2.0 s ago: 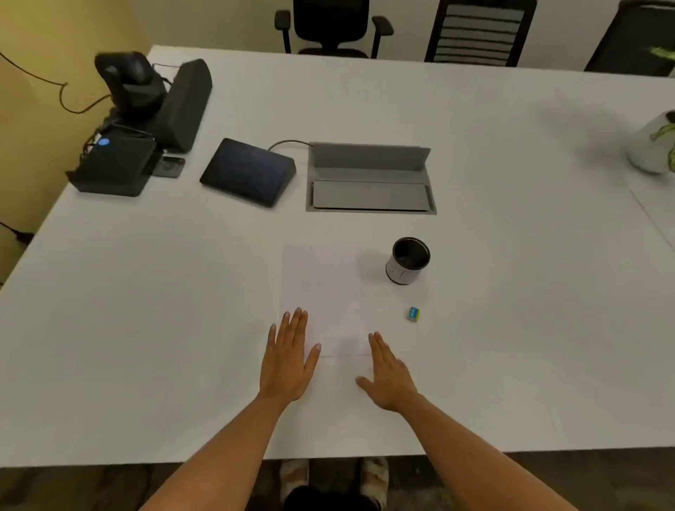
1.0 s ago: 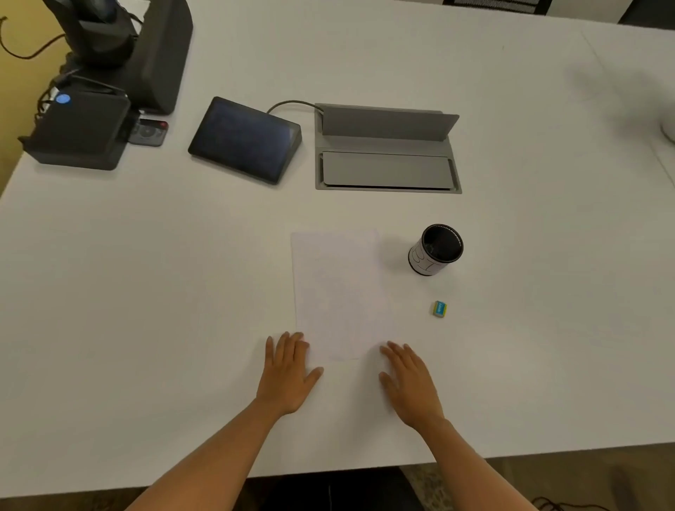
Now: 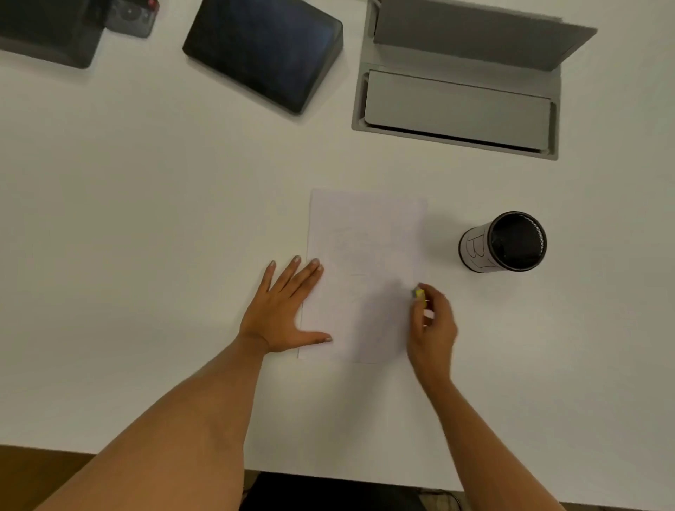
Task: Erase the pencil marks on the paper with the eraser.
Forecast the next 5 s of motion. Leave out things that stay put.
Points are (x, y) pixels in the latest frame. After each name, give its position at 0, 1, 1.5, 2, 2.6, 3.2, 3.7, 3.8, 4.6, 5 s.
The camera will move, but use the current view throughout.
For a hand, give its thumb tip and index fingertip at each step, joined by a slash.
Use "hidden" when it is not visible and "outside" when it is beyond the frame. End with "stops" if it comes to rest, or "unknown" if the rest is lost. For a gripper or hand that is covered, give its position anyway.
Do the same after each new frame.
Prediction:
white sheet of paper: (364, 277) (364, 277) (364, 277) (364, 277) (364, 277) (364, 277) (364, 277) (364, 277) (364, 277) (361, 298)
small eraser in blue and yellow sleeve: (420, 294) (384, 287) (378, 286) (329, 310) (351, 285) (372, 250) (385, 257) (349, 304) (388, 250) (386, 292)
left hand: (331, 334)/(316, 266) (329, 334)/(319, 268) (329, 333)/(319, 269) (330, 333)/(319, 269) (330, 335)/(320, 270) (331, 335)/(320, 270) (331, 337)/(321, 271) (331, 336)/(320, 271) (331, 336)/(321, 271) (350, 317)/(321, 243)
right hand: (423, 297)/(421, 287) (384, 291)/(384, 286) (364, 296)/(364, 295) (330, 314)/(329, 311) (352, 285)/(352, 291) (376, 251)/(376, 254) (379, 268)/(377, 268) (348, 306)/(346, 308) (388, 253)/(389, 245) (383, 297)/(384, 288)

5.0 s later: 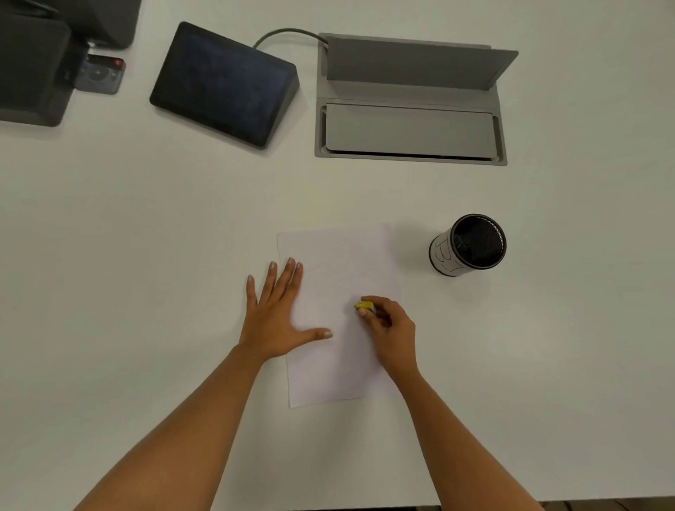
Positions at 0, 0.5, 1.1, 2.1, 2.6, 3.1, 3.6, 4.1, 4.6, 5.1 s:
small eraser in blue and yellow sleeve: (365, 306) (321, 316) (355, 261) (343, 263) (307, 277) (322, 243) (333, 257) (305, 287) (312, 311) (307, 315)
left hand: (331, 334)/(296, 265) (330, 351)/(294, 260) stops
right hand: (362, 310)/(362, 302) (325, 316)/(324, 308) (358, 266)/(356, 262) (327, 277)/(329, 273) (306, 283)/(305, 280) (322, 247)/(323, 243) (330, 260)/(331, 256) (307, 288)/(308, 287) (313, 312)/(315, 309) (314, 313)/(316, 311)

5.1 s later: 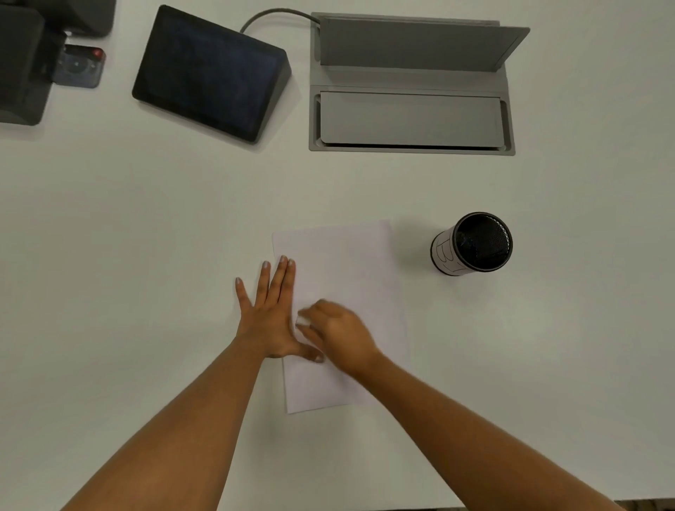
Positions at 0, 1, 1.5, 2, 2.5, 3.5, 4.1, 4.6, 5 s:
small eraser in blue and yellow sleeve: (303, 320) (320, 335) (351, 307) (381, 285) (356, 299) (383, 327) (326, 363) (318, 330) (308, 281)
left hand: (330, 358)/(287, 261) (330, 360)/(288, 262) (332, 359)/(288, 260) (335, 370)/(300, 283) (329, 392)/(297, 293) (331, 394)/(298, 293) (332, 391)/(299, 294) (333, 388)/(289, 292) (332, 385)/(288, 292)
right hand: (310, 318)/(313, 316) (326, 329)/(331, 327) (346, 313)/(349, 309) (376, 287)/(382, 284) (353, 306)/(354, 305) (384, 333)/(384, 333) (324, 368)/(325, 360) (322, 331)/(319, 322) (319, 289)/(311, 282)

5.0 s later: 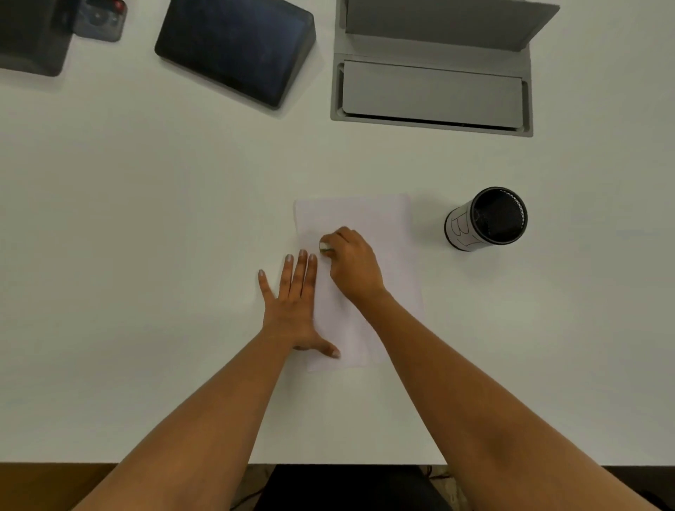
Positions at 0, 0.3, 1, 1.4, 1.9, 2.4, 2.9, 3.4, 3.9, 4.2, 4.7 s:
small eraser in blue and yellow sleeve: (325, 248) (321, 257) (353, 261) (350, 309) (406, 302) (402, 301) (367, 318) (386, 279) (412, 229) (371, 268) (391, 216)
right hand: (335, 256)/(327, 249) (333, 261)/(324, 251) (356, 263)/(358, 257) (360, 302)/(366, 304) (403, 303)/(410, 311) (391, 306)/(393, 309) (372, 323)/(373, 320) (392, 275)/(395, 272) (415, 231)/(416, 232) (376, 266)/(380, 265) (391, 218)/(393, 219)

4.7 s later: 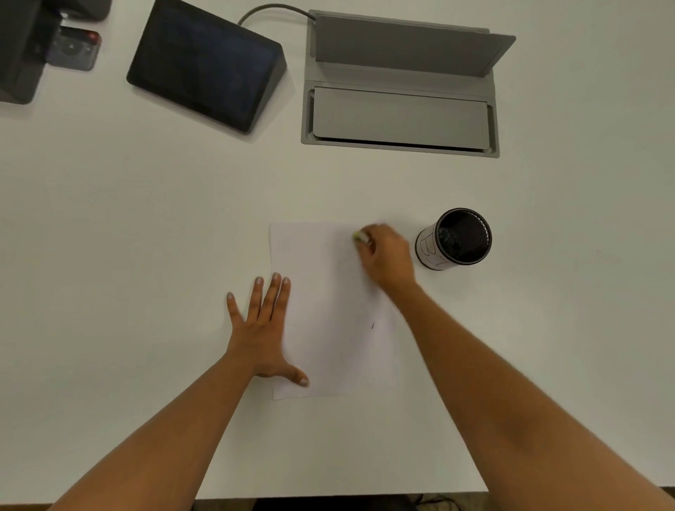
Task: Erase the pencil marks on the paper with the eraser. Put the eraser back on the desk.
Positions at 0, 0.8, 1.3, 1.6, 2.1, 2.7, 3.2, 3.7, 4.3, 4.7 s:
white sheet of paper: (332, 309) (332, 309) (332, 309) (332, 309) (332, 309) (332, 309) (332, 309) (332, 309) (319, 302) (342, 295)
small eraser in blue and yellow sleeve: (361, 237) (357, 282) (379, 303) (338, 353) (364, 351) (356, 357) (420, 338) (454, 334) stops
left hand: (314, 382)/(280, 279) (312, 382)/(279, 279) (312, 384)/(280, 280) (314, 383)/(279, 279) (313, 384)/(280, 280) (308, 388)/(280, 281) (313, 369)/(272, 296) (304, 340)/(270, 304) (274, 304)/(267, 324) (304, 291)/(295, 332)
right hand: (360, 239)/(363, 240) (356, 284)/(360, 283) (372, 310)/(375, 307) (335, 359)/(341, 359) (358, 355)/(363, 354) (356, 357)/(364, 361) (419, 346)/(418, 338) (461, 351)/(459, 327) (458, 366)/(464, 337) (457, 362)/(467, 334)

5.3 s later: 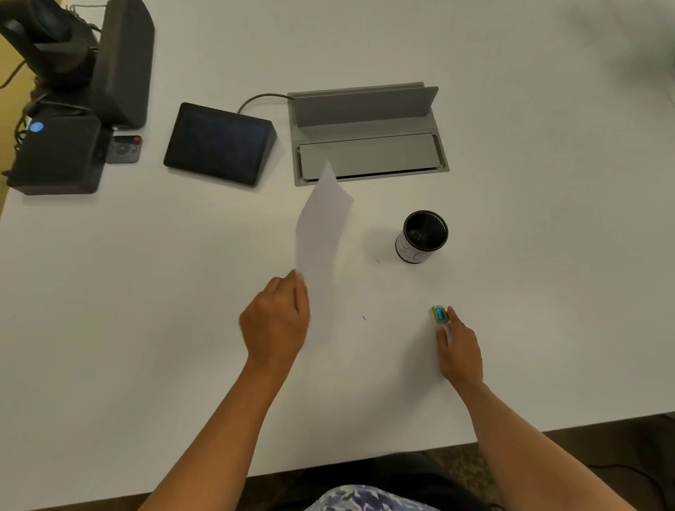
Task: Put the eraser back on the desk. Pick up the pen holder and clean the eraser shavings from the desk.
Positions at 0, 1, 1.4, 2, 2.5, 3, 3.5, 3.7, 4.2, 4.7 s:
white sheet of paper: (317, 253) (335, 208) (318, 241) (275, 304) (277, 302) stops
black mesh pen holder with white label: (422, 236) (422, 236) (422, 236) (422, 236) (422, 236) (422, 236) (422, 236) (422, 236) (418, 236) (381, 280)
left hand: (303, 279)/(302, 296) (325, 274)/(323, 278) (266, 259)/(268, 290) (226, 306)/(223, 331) (232, 307)/(235, 326) (289, 333)/(267, 301) (293, 335)/(270, 302) (296, 333)/(272, 300) (323, 318)/(307, 284) (384, 324)/(361, 267)
right hand: (443, 329)/(451, 310) (444, 327)/(452, 311) (444, 324)/(451, 311) (427, 334)/(448, 309) (427, 334)/(447, 309) (427, 333)/(447, 309) (421, 320)/(451, 297) (421, 282)/(459, 257) (401, 244)/(433, 212) (365, 292)/(394, 250)

